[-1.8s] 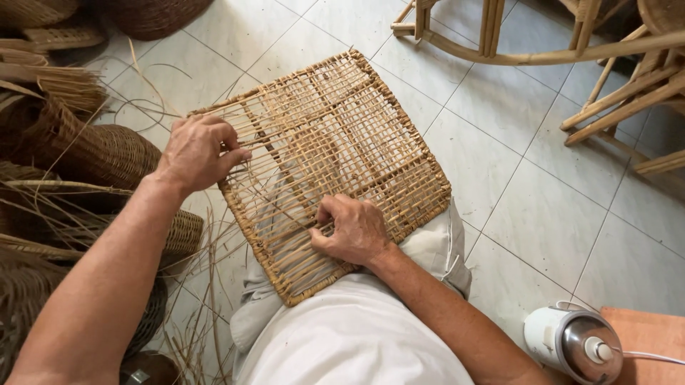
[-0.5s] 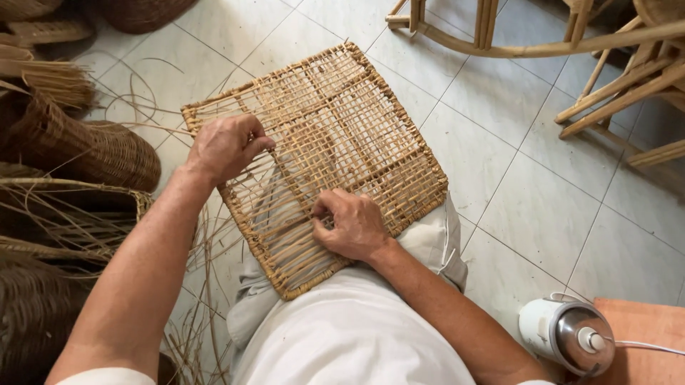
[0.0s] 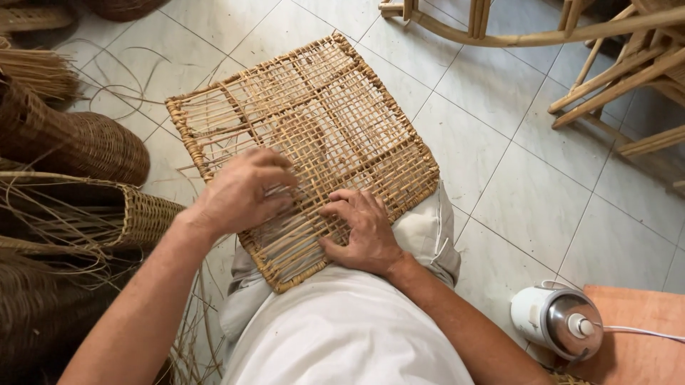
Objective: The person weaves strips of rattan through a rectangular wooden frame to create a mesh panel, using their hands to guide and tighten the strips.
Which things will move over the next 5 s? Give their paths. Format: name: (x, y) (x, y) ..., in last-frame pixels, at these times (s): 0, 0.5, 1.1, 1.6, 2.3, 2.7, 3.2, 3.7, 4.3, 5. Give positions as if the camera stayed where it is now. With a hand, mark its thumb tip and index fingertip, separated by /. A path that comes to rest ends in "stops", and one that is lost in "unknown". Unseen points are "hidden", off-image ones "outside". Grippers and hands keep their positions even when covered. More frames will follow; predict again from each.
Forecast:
left hand: (291, 195)/(295, 183) (302, 210)/(295, 198) (264, 148)/(261, 140) (233, 114)/(231, 101) (275, 176)/(271, 162) (277, 174)/(270, 159) (274, 183)/(273, 174) (274, 177)/(272, 168) (217, 84)/(195, 91) (246, 105)/(243, 110)
right hand: (321, 241)/(322, 213) (323, 238)/(322, 209) (318, 229)/(324, 207) (301, 214)/(304, 193) (306, 211)/(302, 185) (306, 209)/(302, 185) (303, 198)/(291, 175) (302, 197)/(295, 171) (300, 204)/(299, 177) (309, 211)/(300, 173)

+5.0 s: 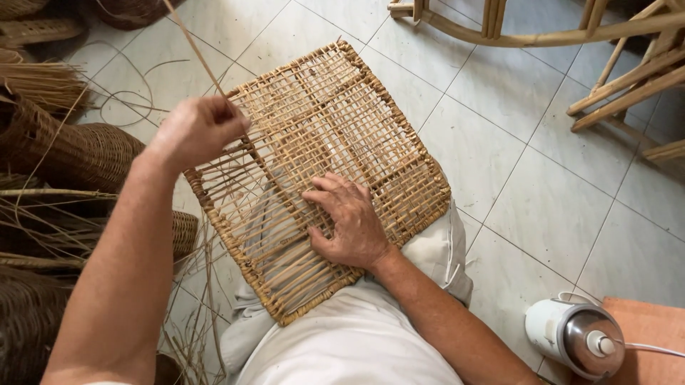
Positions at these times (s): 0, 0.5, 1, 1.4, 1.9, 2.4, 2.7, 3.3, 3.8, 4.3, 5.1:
rectangular woven rattan panel: (316, 180) (309, 183) (308, 183) (309, 181) (309, 180) (308, 178) (307, 176) (304, 175) (307, 191) (306, 207) (214, 173)
long thin rattan strip: (222, 94) (228, 115) (225, 113) (224, 114) (235, 107) (235, 115) (231, 115) (231, 114) (222, 97) (214, 101) (37, 20)
left hand: (248, 127)/(245, 131) (262, 156)/(256, 148) (262, 150)/(256, 142) (261, 147)/(255, 138) (266, 152)/(255, 141) (269, 143)/(259, 137) (268, 145)/(260, 137) (267, 145)/(259, 138) (249, 133)/(240, 129) (235, 132)/(226, 134) (92, 62)/(68, 78)
right hand: (312, 233)/(303, 195) (307, 232)/(299, 191) (296, 215)/(296, 190) (290, 204)/(297, 179) (292, 202)/(296, 177) (314, 231)/(300, 198) (311, 242)/(299, 199) (325, 266)/(309, 217) (330, 269)/(321, 223) (406, 256)/(459, 217) (353, 213)/(382, 171)

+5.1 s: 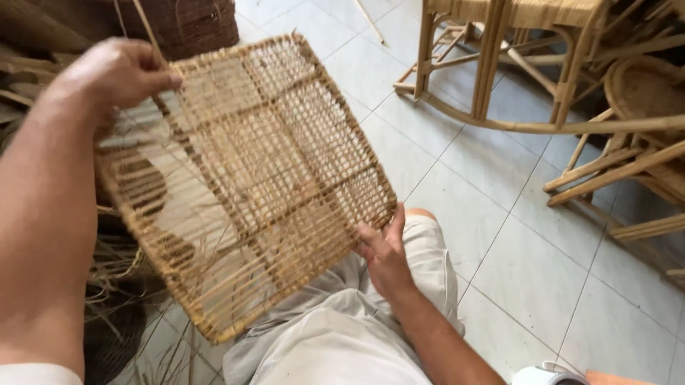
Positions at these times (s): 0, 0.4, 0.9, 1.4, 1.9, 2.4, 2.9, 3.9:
rectangular woven rattan panel: (252, 182) (304, 195) (327, 250) (327, 223) (335, 220) (331, 236) (353, 246) (352, 252)
long thin rattan strip: (157, 51) (206, 90) (290, 137) (288, 123) (293, 126) (299, 121) (395, 94) (339, 159)
left hand: (184, 84)/(162, 93) (226, 113)/(222, 119) (297, 152)/(285, 158) (297, 149)/(286, 153) (303, 145)/(293, 150) (305, 135)/(298, 139) (379, 139)/(388, 127) (286, 131)/(322, 126)
right hand: (365, 227)/(389, 198) (430, 218)/(459, 190) (431, 278)/(435, 252) (333, 211)/(327, 197) (405, 229)/(422, 199) (397, 258)/(408, 236) (379, 237)/(379, 192) (498, 245)/(425, 268)

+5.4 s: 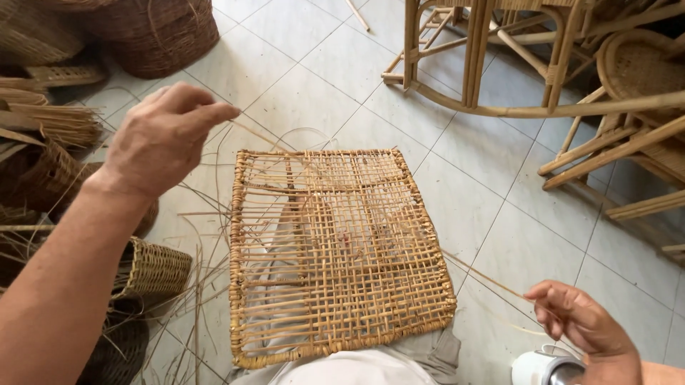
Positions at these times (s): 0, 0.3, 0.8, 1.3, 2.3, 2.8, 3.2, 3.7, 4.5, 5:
rectangular woven rattan panel: (336, 249) (336, 249) (336, 249) (328, 251) (324, 245) (322, 242) (324, 244) (327, 247) (331, 249) (333, 248)
long thin rattan strip: (428, 244) (451, 215) (435, 202) (460, 221) (474, 232) (481, 201) (478, 187) (485, 262) (483, 258) (483, 264)
left hand: (217, 124)/(238, 114) (343, 188)/(356, 173) (315, 165)/(319, 167) (309, 208)/(311, 199) (283, 200)/(277, 208) (285, 200)/(284, 207) (285, 201)/(286, 207) (288, 199)/(287, 203) (271, 185)/(278, 182) (272, 193)/(275, 187)
right hand: (548, 290)/(528, 297) (552, 217)/(533, 194) (362, 192)/(347, 185) (327, 169)/(317, 168) (320, 210)/(309, 210) (326, 199)/(311, 204) (326, 193)/(314, 199) (315, 210)/(314, 214) (340, 220)/(332, 217) (339, 221)/(331, 218)

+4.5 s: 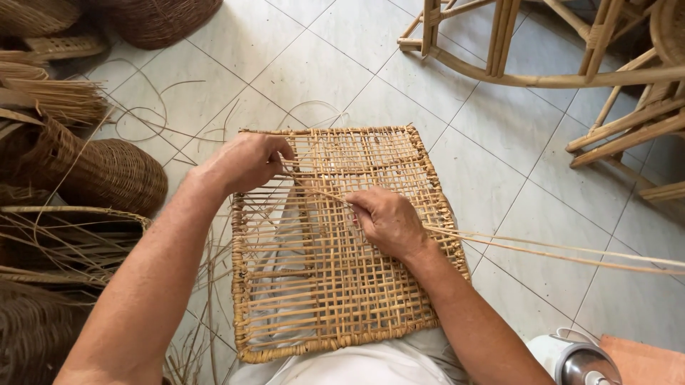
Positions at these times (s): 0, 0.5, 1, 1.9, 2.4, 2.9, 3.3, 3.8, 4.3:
long thin rattan strip: (508, 249) (507, 255) (506, 249) (517, 255) (487, 315) (498, 344) (498, 355) (501, 352) (510, 348)
left hand: (280, 167)/(286, 164) (280, 175)/(284, 169) (281, 167)/(280, 173) (293, 176)/(283, 177) (290, 173)/(286, 172) (282, 160)/(282, 161) (280, 166)/(280, 165) (280, 171)/(274, 168) (279, 174)/(271, 169)
right hand: (353, 205)/(344, 202) (352, 207)/(343, 204) (358, 206)/(348, 204) (357, 216)/(348, 215) (335, 233)/(329, 230) (339, 240)/(328, 227) (344, 250)/(333, 231) (349, 265)/(337, 238) (331, 236)/(316, 213)

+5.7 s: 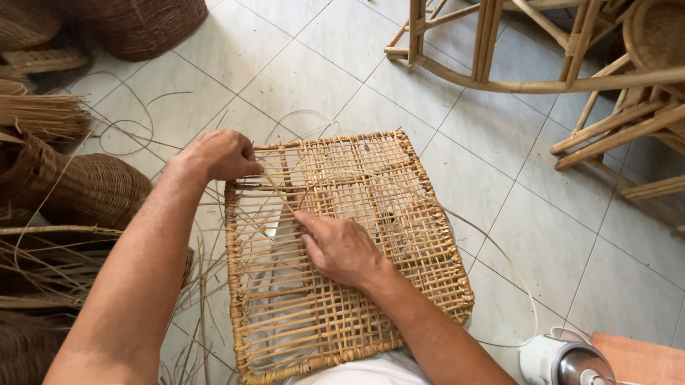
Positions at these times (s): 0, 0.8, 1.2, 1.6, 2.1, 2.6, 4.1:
rectangular woven rattan panel: (340, 251) (341, 248) (345, 257) (342, 255) (339, 257) (339, 254) (345, 225)
long thin rattan strip: (498, 344) (495, 344) (499, 353) (282, 215) (285, 220) (290, 222) (299, 223)
left hand: (260, 171)/(251, 171) (259, 171)/(251, 171) (249, 167)/(246, 165) (241, 171)/(237, 175) (250, 166)/(241, 163) (244, 163)/(239, 168) (235, 160)/(232, 169)
right hand: (307, 234)/(290, 214) (299, 230)/(280, 216) (311, 250)/(298, 225) (311, 257)/(298, 239) (310, 255)/(300, 239) (311, 252)/(302, 237) (480, 315)/(496, 289)

